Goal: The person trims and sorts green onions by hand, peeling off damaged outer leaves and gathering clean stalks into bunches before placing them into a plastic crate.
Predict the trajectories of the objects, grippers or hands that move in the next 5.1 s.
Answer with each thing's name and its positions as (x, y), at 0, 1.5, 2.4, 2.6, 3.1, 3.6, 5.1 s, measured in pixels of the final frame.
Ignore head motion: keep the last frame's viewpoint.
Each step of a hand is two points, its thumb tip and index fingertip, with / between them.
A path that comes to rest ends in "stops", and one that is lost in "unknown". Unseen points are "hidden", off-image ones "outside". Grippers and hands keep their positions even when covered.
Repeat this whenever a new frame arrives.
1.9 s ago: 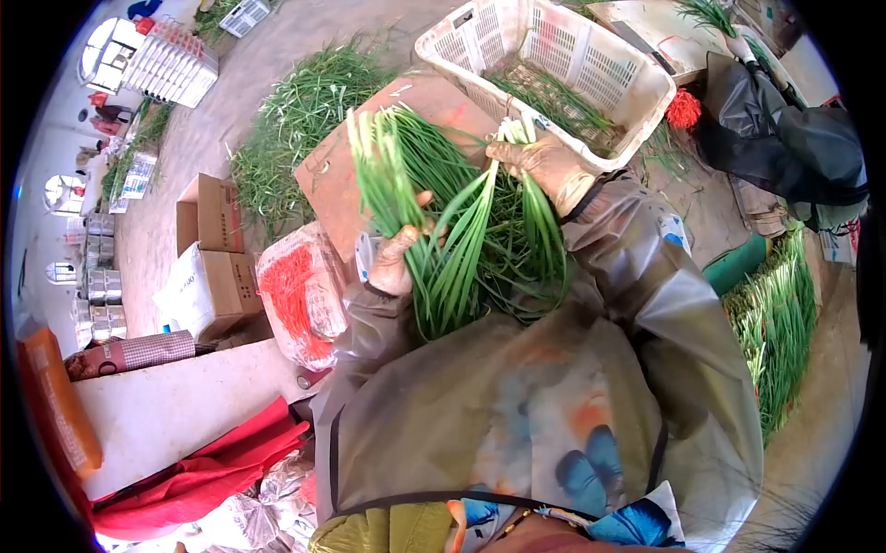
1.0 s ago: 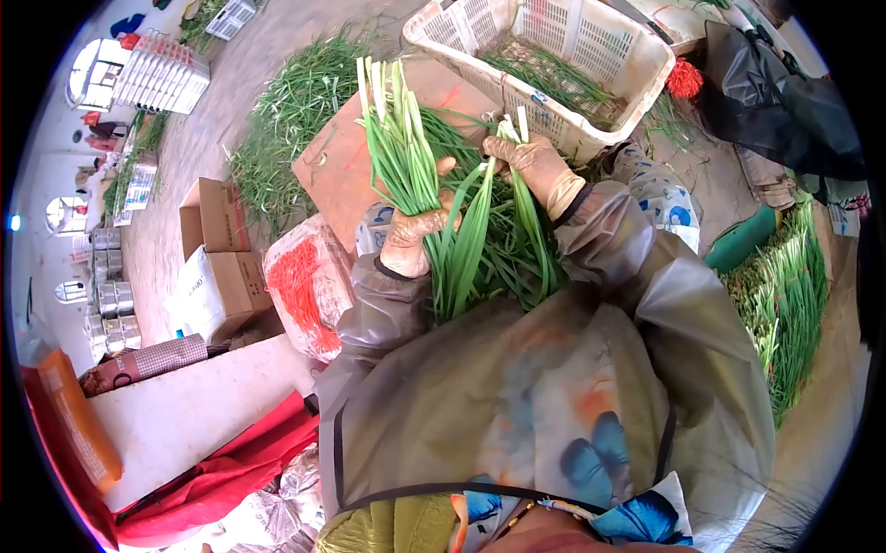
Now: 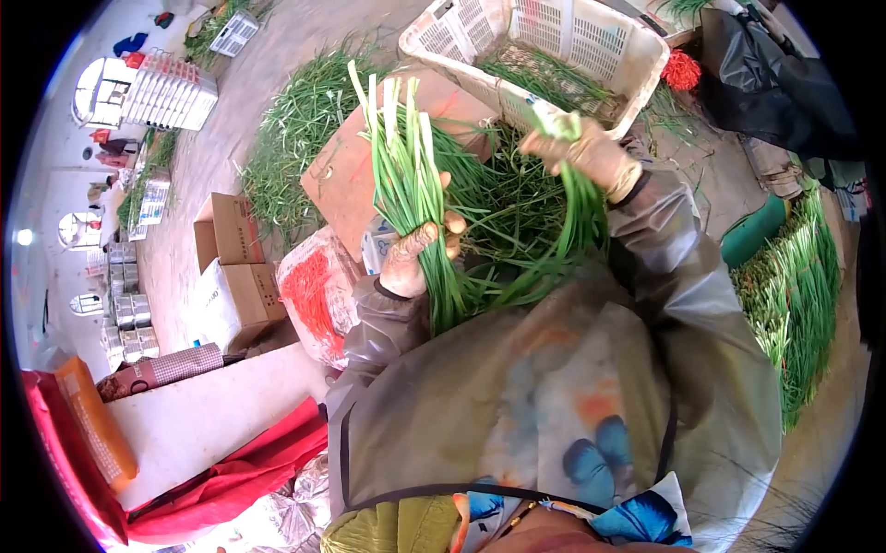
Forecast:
bunch of green onions: (411, 187) (443, 188) (422, 200) (442, 193) (453, 190) (428, 189) (416, 190)
bunch of peeled green onions: (579, 200) (517, 221) (577, 200) (517, 226) (523, 218) (538, 208) (514, 219)
left hand: (432, 230)/(443, 183) (473, 219)/(468, 194) (459, 234)/(446, 198) (478, 235)/(464, 200) (468, 224)/(481, 203) (446, 214)/(456, 190) (455, 216)/(442, 189)
right hand: (532, 146)/(529, 144) (474, 196)/(485, 191) (543, 129)/(545, 126) (465, 184)/(473, 177) (480, 172)/(482, 167) (506, 144)/(504, 127) (462, 178)/(462, 176)

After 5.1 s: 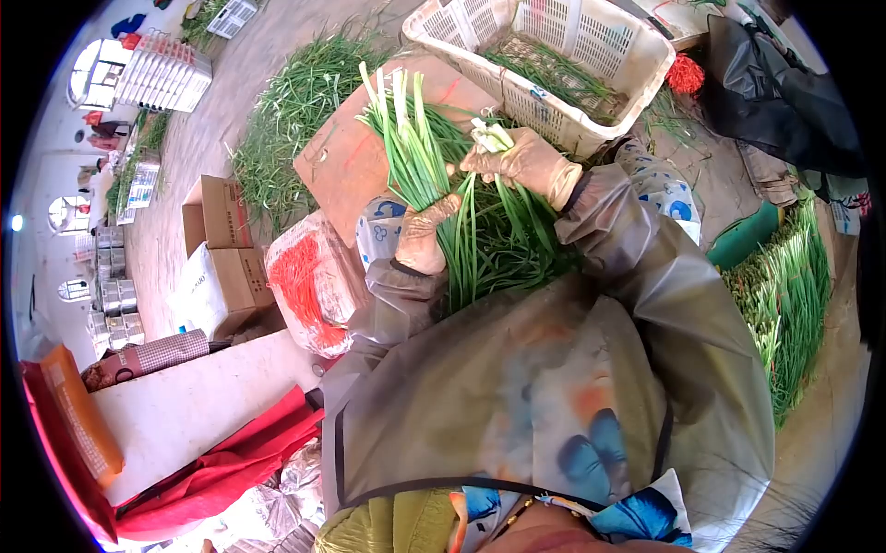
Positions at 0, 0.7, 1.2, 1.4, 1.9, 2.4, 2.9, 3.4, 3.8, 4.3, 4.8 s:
bunch of green onions: (419, 173) (454, 180) (445, 170) (429, 166) (421, 167) (463, 163) (405, 161) (469, 125) (359, 168) (418, 163) (450, 183)
bunch of peeled green onions: (519, 207) (524, 197) (513, 213) (522, 213) (518, 209) (502, 219) (517, 204) (511, 207) (560, 174) (625, 108) (519, 208)
left hand: (459, 201)/(446, 174) (457, 211)/(480, 210) (472, 192)/(472, 175) (453, 192)/(452, 183) (447, 190)/(441, 179) (479, 204)/(467, 180) (441, 192)/(438, 184) (496, 166)/(473, 141) (397, 191)/(390, 181) (409, 176)/(442, 152) (448, 191)/(483, 179)
right hand: (468, 163)/(468, 161) (479, 152)/(476, 150) (477, 181)/(482, 175) (492, 187)/(496, 187) (483, 165)/(485, 150) (475, 190)/(478, 173) (513, 166)/(511, 159) (499, 170)/(497, 151) (581, 105)/(569, 102) (639, 6)/outside (466, 157)/(464, 144)

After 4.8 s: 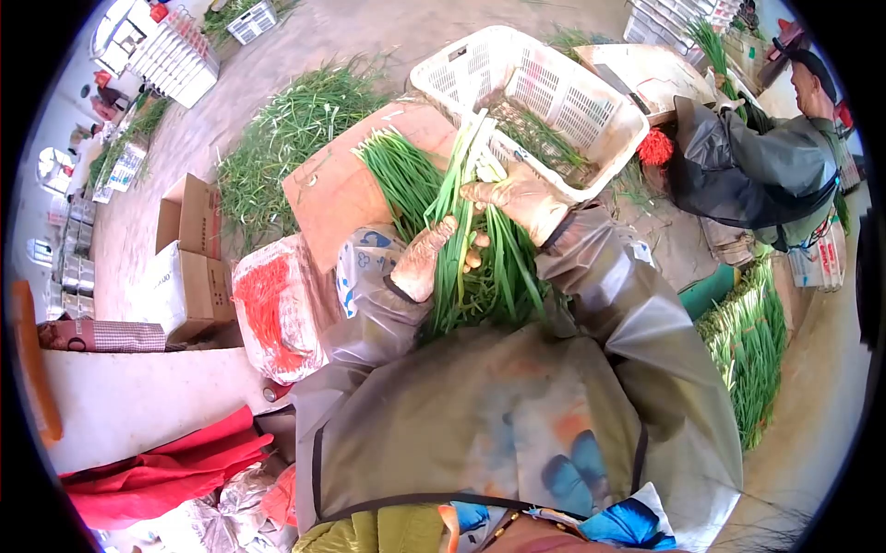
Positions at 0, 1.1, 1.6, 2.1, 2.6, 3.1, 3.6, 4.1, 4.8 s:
bunch of green onions: (448, 214) (438, 202) (404, 228) (396, 201) (421, 200) (448, 200) hidden hidden hidden
bunch of peeled green onions: (507, 242) (472, 249) (537, 240) (502, 237) (557, 221) (506, 237) (561, 209) (538, 222) (566, 223)
left hand: (449, 219)/(476, 217) (457, 217)/(454, 201) (406, 218)/(415, 214) (409, 217)/(412, 212) (419, 208)/(437, 199) (465, 238)/(458, 210) (434, 232)/(432, 234) (485, 241)/(495, 251) (515, 251)/(517, 263)
right hand: (469, 192)/(466, 182) (459, 212)/(464, 199) (518, 192)/(524, 184) (490, 184)/(486, 179) (556, 172)/(550, 167) (476, 187)/(480, 187) (583, 128)/(578, 122) (524, 153)/(515, 148) (560, 150)/(547, 141)

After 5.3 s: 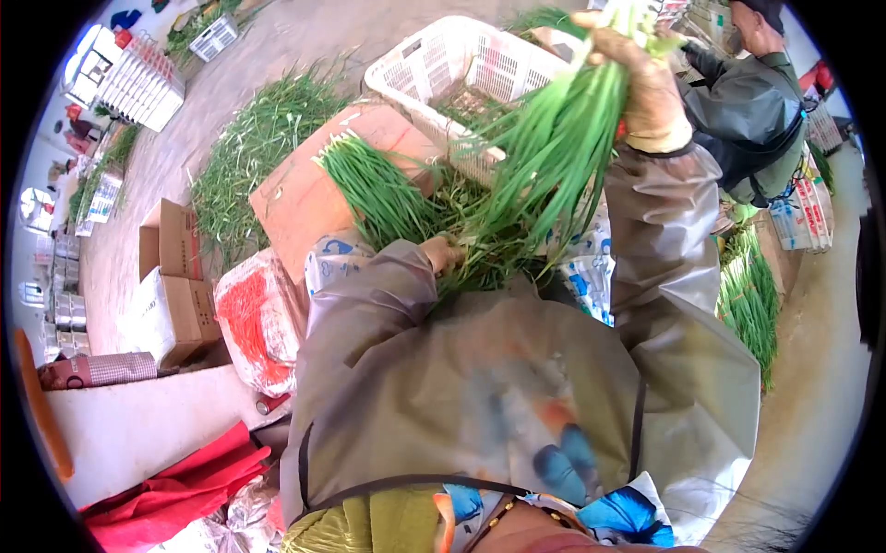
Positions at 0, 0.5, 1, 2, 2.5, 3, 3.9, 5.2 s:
bunch of peeled green onions: (574, 131) (591, 80) (441, 219) (431, 245) (410, 246) (307, 150) (313, 205) (357, 242)
left hand: (462, 248)/(460, 241) (414, 296)/(419, 292) (445, 180)/(466, 167) (420, 206)/(450, 184) (393, 209)/(433, 175) (197, 150)/(199, 143) (181, 194)/(184, 187) (356, 217)/(385, 162)
right hand: (601, 34)/(582, 20) outside (411, 83)/(406, 73) (445, 195)/(452, 173) (537, 146)/(525, 140) (548, 200)/(548, 199) (477, 153)/(472, 153) (728, 102)/(723, 74)

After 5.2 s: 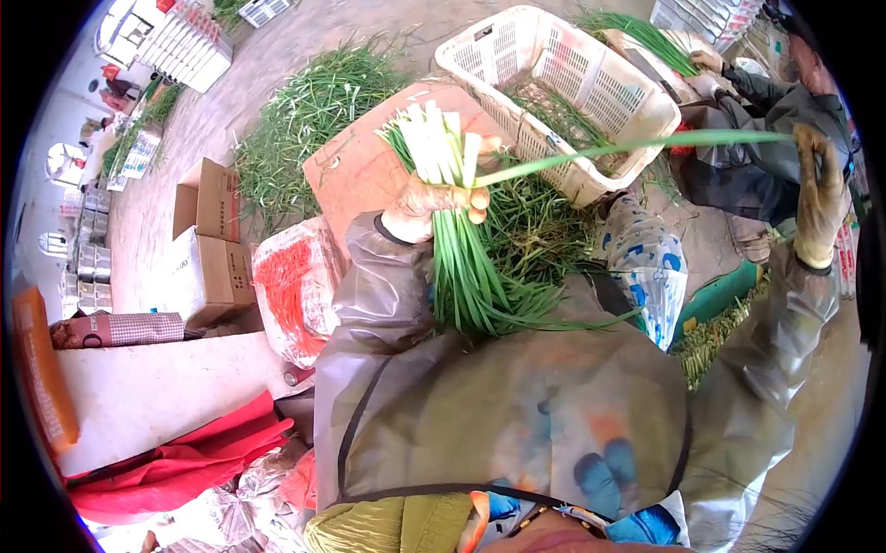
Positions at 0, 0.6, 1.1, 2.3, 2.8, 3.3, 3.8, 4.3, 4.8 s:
bunch of peeled green onions: (457, 228) (452, 207) (517, 171) (424, 152) (425, 137) (446, 165) (434, 166) (443, 153) (438, 156)
bunch of untrimmed green onions: (556, 118) (556, 118) (556, 118) (556, 118) (556, 118) (556, 118) (556, 118) (539, 107) (532, 126)
left hand: (465, 203)/(492, 148) (458, 164)/(470, 129) (580, 244)/(579, 245) (394, 150)/(388, 153) (438, 151)/(400, 147) (449, 142)/(413, 132) (449, 144)/(411, 136) (457, 132)/(426, 128) (460, 132)/(427, 127)
right hand: (805, 155)/(805, 130) (713, 210)/(714, 189) (662, 222)/(661, 209) (425, 153)/(439, 135) (433, 158)/(446, 142) (598, 151)/(602, 148) (576, 182)/(583, 179) (586, 158)/(586, 153) (575, 169)/(580, 158)

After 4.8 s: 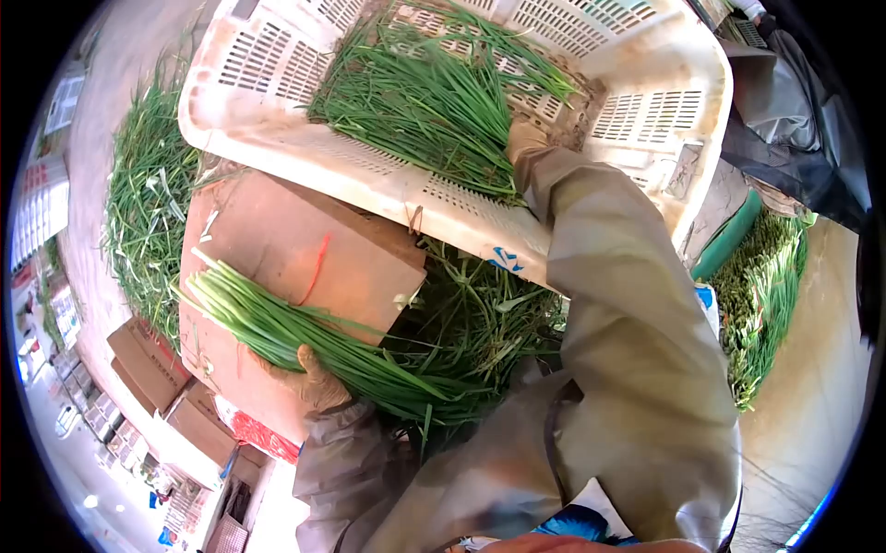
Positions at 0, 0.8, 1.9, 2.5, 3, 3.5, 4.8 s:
bunch of peeled green onions: (305, 339) (303, 343) outside stops
bunch of untrimmed green onions: (429, 108) (427, 99) outside outside outside outside outside
left hand: (308, 347)/(257, 335) (310, 348)/(256, 329) outside/(496, 550) outside outside outside outside
right hand: (520, 127)/(525, 106) (521, 112)/(521, 106) outside outside outside (601, 549)/(597, 539) (626, 463)/(629, 461)

